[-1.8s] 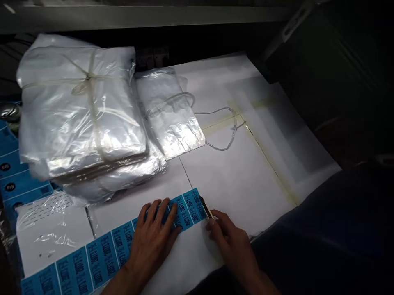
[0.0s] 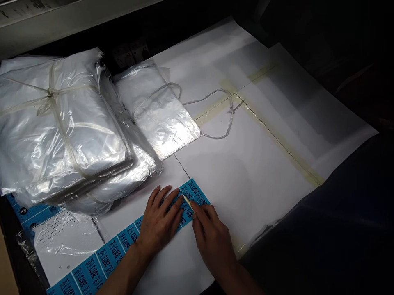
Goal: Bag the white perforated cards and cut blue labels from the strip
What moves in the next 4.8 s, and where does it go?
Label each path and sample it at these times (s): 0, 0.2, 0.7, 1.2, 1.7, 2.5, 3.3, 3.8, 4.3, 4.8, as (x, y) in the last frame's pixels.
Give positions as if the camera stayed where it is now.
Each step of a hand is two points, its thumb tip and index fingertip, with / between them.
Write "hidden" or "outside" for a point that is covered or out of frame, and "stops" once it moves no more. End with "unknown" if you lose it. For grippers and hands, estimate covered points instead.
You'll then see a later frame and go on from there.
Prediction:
slim craft knife: (191, 208) (193, 210) (195, 213) (200, 219) (201, 221) (201, 221) (208, 232) (211, 236) (198, 233) (193, 231)
right hand: (198, 217)/(190, 201) (199, 220)/(192, 203) (204, 225)/(195, 207) (207, 233)/(199, 213) (208, 233)/(200, 214) (210, 236)/(201, 217) (215, 247)/(206, 226) (220, 256)/(211, 233) (204, 248)/(196, 227) (198, 243)/(191, 222)

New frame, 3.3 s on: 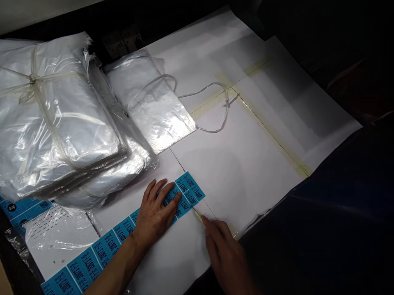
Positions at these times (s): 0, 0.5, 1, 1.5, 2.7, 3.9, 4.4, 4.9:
slim craft knife: (203, 222) (205, 226) (193, 223) (188, 222) (188, 221) (192, 226) (197, 233) (185, 218)
right hand: (210, 235)/(201, 217) (214, 244)/(205, 223) (199, 237)/(191, 218) (193, 232)/(187, 214) (193, 231)/(186, 213) (199, 241)/(191, 221) (205, 252)/(197, 230) (192, 229)/(185, 210)

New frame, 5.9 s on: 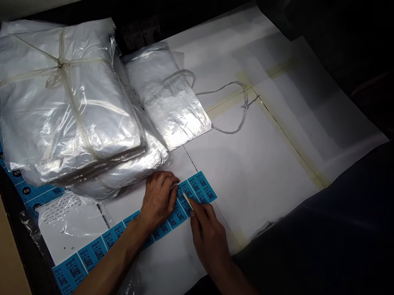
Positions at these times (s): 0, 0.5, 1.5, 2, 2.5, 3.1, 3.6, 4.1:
slim craft knife: (190, 206) (191, 206) (197, 217) (202, 226) (184, 210) stops
left hand: (176, 187)/(179, 183) (176, 186)/(180, 182) (176, 186)/(180, 182) (176, 186)/(179, 182) (169, 194)/(171, 185) stops
right hand: (195, 215)/(190, 198) (196, 218)/(191, 201) (204, 231)/(198, 210) (207, 236)/(201, 216) (188, 221)/(183, 202) stops

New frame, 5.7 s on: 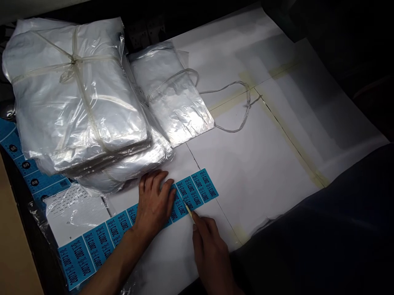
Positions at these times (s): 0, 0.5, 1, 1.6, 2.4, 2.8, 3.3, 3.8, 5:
long blue printed label strip: (132, 216) (133, 216) (133, 216) (132, 220) (124, 227) (124, 227) (123, 227) hidden (121, 226)
slim craft knife: (193, 218) (193, 219) (196, 226) (203, 240) (184, 229) (183, 228) (183, 227) (187, 235) (176, 211)
left hand: (173, 190)/(174, 181) (176, 195)/(176, 182) (176, 195)/(176, 182) (176, 195)/(175, 182) (167, 203)/(169, 191) unknown
right hand: (197, 229)/(192, 210) (197, 233)/(192, 213) (201, 241)/(195, 220) (209, 255)/(202, 233) (186, 238)/(181, 219) (186, 238)/(181, 218) (186, 239)/(182, 219) (190, 248)/(186, 228) (179, 221)/(176, 203)

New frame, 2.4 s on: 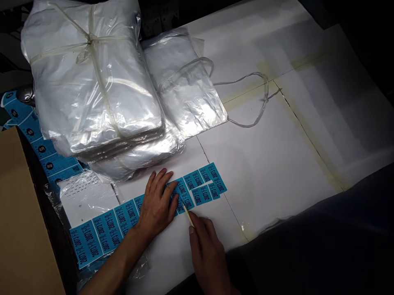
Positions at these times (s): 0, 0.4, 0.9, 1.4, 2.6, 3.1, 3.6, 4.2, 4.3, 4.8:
slim craft knife: (191, 221) (190, 220) (190, 220) (193, 227) (184, 204) (183, 201) (184, 205) (189, 214) (189, 214) (191, 218)
right hand: (193, 231)/(188, 211) (193, 230)/(188, 211) (193, 232)/(189, 212) (197, 241)/(192, 221) (186, 214)/(184, 195) (185, 212)/(183, 194) (188, 218)/(185, 199) (192, 229)/(189, 208) (193, 229)/(189, 208) (195, 231)/(190, 211)

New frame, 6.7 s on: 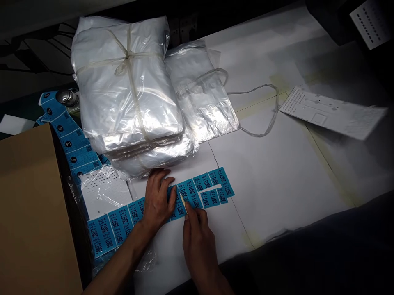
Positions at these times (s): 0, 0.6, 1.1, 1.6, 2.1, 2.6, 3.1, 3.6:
long blue printed label strip: (140, 212) (139, 212) (138, 212) (134, 217) (127, 225) (130, 224) (121, 223) (118, 201)
slim craft knife: (186, 207) (191, 219) (194, 228) (216, 253) (280, 189) (288, 221) stops
bunch of small blue labels: (214, 189) (214, 189) (214, 189) (214, 189) (214, 189) (198, 189) (193, 196) (191, 193)
left hand: (174, 187)/(175, 179) (174, 187)/(174, 179) (174, 188)/(174, 180) (172, 189)/(175, 181) (174, 214)/(174, 193) (177, 222)/(176, 198) (174, 234)/(176, 207) (151, 229)/(159, 207)
right hand: (188, 219)/(185, 202) (192, 233)/(189, 213) (196, 246)/(192, 224) (216, 257)/(213, 236) (248, 193)/(249, 174) (207, 206)/(207, 191) (205, 213)/(179, 184) (203, 208)/(190, 195)

